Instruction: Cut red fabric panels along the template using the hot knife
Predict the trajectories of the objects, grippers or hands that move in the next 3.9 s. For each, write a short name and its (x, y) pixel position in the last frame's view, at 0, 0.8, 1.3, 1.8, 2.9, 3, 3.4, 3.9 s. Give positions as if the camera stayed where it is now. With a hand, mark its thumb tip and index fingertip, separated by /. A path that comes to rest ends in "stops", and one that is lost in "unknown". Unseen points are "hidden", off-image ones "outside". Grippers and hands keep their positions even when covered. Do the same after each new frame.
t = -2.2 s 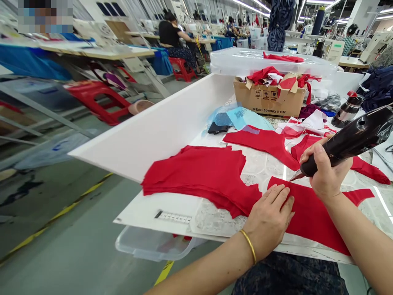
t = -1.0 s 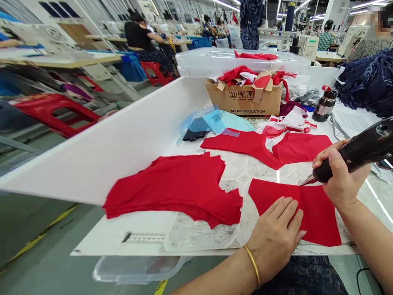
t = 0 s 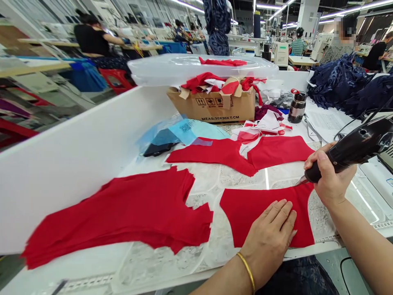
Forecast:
black hot knife: (350, 150) (374, 145) (381, 139) (384, 140) hidden hidden (364, 161) (364, 161)
red fabric panel: (268, 213) (268, 213) (268, 213) (271, 231) (63, 258) (89, 246) (117, 224) (108, 220)
left hand: (296, 226)/(296, 212) (289, 224)/(293, 211) (247, 201)/(255, 189) (239, 221)/(235, 232) (0, 215)/(48, 209) (8, 228)/(54, 220) (82, 231)/(121, 205) (259, 190)/(263, 186)
right hand: (315, 148)/(320, 156) (335, 144)/(346, 146) (335, 140)/(352, 142) (336, 146)/(366, 138) (175, 232)/(181, 235) (187, 245)/(193, 246) (265, 183)/(261, 176) (272, 176)/(268, 172)

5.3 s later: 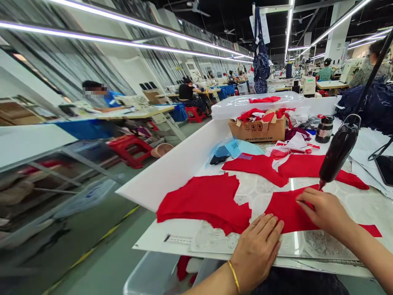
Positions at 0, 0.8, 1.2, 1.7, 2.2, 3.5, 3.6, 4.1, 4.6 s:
sheer red mesh panel: (256, 166) (256, 166) (255, 165) (281, 183) (280, 182) (266, 173) (267, 175) (305, 208) (294, 210)
left hand: (278, 240)/(286, 223) (274, 198)/(274, 197) (279, 182)/(277, 175) (258, 182)/(258, 189) (256, 170)/(255, 176) (246, 171)/(247, 174) (247, 176)/(248, 181) (267, 216)/(271, 219) (250, 212)/(255, 219)
right hand: (300, 199)/(297, 203) (284, 177)/(283, 180) (288, 176)/(287, 180) (326, 199)/(320, 203) (316, 196)/(314, 199) (317, 196)/(312, 196) (332, 203)/(325, 200) (378, 223)/(374, 219) (360, 223)/(353, 221)

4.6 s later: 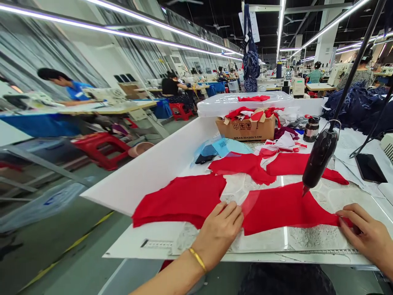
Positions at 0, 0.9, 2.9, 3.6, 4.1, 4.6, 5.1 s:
black hot knife: (320, 158) (320, 158) outside (343, 151) (335, 145) (338, 148) (311, 176)
left hand: (237, 211)/(241, 218) (245, 223)/(263, 212) (358, 285)/(352, 236) (314, 237)/(309, 206) (319, 241)/(310, 206) (323, 250)/(312, 208) (311, 266)/(294, 219)
right hand: (340, 217)/(335, 215) (368, 213)/(357, 204) (364, 180)/(371, 182) (321, 153)/(328, 152) (311, 147)/(318, 144) (312, 147)/(321, 147) (286, 167)/(296, 161)

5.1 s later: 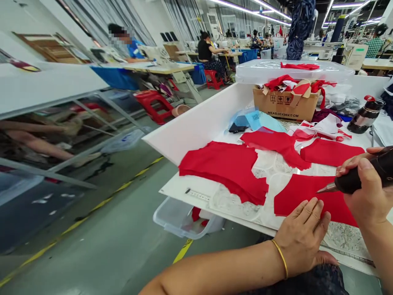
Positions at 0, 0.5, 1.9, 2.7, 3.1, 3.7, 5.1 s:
black hot knife: (367, 175) (322, 170) (317, 180) (338, 138) (339, 144) (332, 153) (377, 140)
left hand: (342, 265)/(327, 212) (337, 260)/(326, 211) (338, 257)/(324, 213) (328, 244)/(314, 202) (330, 245)/(314, 202) (333, 251)/(316, 203) (328, 234)/(312, 195)
right hand: (358, 156)/(368, 152) (294, 166)/(304, 157) (297, 169)/(309, 162) (308, 138)/(317, 137) (307, 143)/(313, 141) (297, 156)/(305, 153) (339, 138)/(352, 137)

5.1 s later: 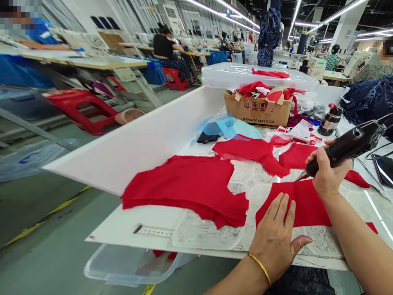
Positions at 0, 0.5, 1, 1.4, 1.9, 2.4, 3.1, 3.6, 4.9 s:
black hot knife: (345, 147) (353, 146) (357, 148) (361, 168) (337, 196) (349, 202) (373, 203) (392, 202) outside
left hand: (313, 242)/(294, 203) (312, 239)/(294, 201) (309, 234)/(294, 200) (268, 227)/(279, 201) (260, 231)/(277, 221) (259, 229)/(274, 222) (273, 227)/(288, 214) (328, 256)/(317, 216) (277, 217)/(284, 202)
right hand: (314, 146)/(324, 144) (326, 143)/(336, 142) (334, 144)/(341, 146) (329, 167)/(334, 161) (296, 204)/(302, 188) (321, 198)/(328, 187) (350, 195)/(357, 188) (370, 192)/(376, 187) outside

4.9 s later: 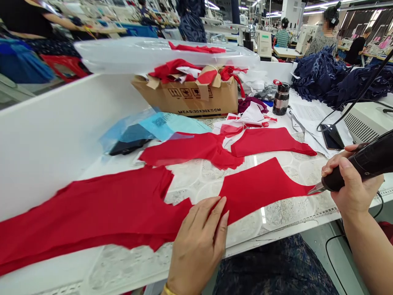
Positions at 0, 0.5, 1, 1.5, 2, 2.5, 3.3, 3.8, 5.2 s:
black hot knife: (362, 164) (361, 166) (373, 164) (371, 161) (371, 165) (375, 162) (306, 129) stops
red fabric panel: (257, 187) (257, 187) (257, 187) (257, 187) (257, 187) (257, 187) (260, 190) (186, 161) (77, 216)
sheer red mesh panel: (257, 187) (257, 187) (257, 187) (257, 187) (257, 187) (257, 187) (260, 190) (186, 161) (77, 216)
left hand: (226, 214)/(232, 196) (283, 218)/(284, 196) (326, 235)/(313, 193) (322, 225)/(312, 190) (323, 231)/(309, 194) (270, 201)/(271, 185) (218, 201)/(215, 207) (75, 160)/(78, 160) (234, 170)/(234, 170)
right hand: (339, 157)/(346, 150) (335, 158)/(341, 153) (348, 157)/(353, 151) (344, 157)/(346, 154) (346, 158)/(351, 152) (352, 156)/(356, 148) (308, 198)/(315, 199) unknown

